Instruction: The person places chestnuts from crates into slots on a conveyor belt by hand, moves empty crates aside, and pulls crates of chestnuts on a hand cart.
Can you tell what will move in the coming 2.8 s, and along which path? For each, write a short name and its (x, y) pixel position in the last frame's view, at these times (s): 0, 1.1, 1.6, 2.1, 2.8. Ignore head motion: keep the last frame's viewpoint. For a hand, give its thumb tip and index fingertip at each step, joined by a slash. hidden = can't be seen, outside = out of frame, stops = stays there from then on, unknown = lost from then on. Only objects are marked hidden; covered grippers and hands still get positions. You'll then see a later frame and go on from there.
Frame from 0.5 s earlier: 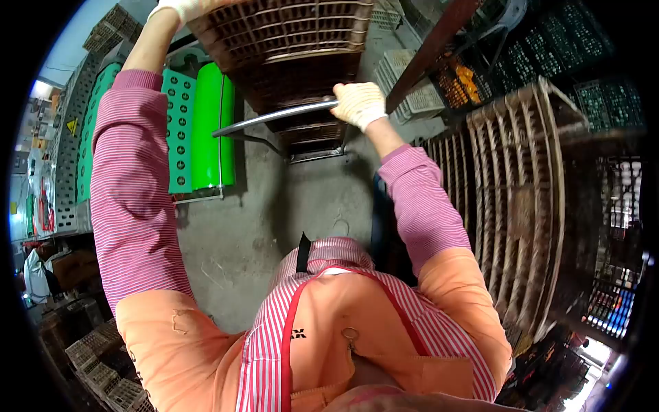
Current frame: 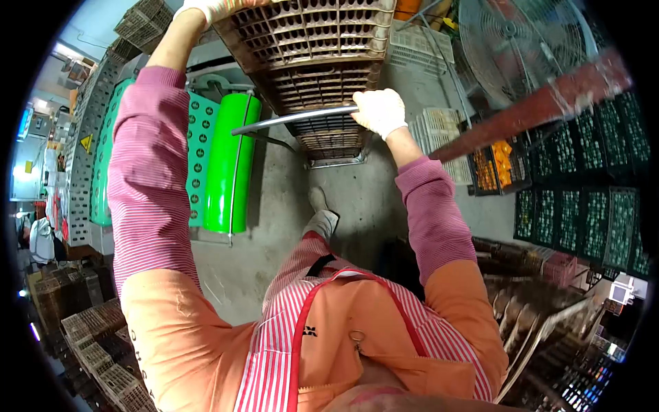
stack of brown plastic crates of chestnuts: (319, 64) outside outside outside outside
metal hand cart: (304, 116) outside outside outside outside
right hand: (353, 112)/(362, 106) outside outside outside outside

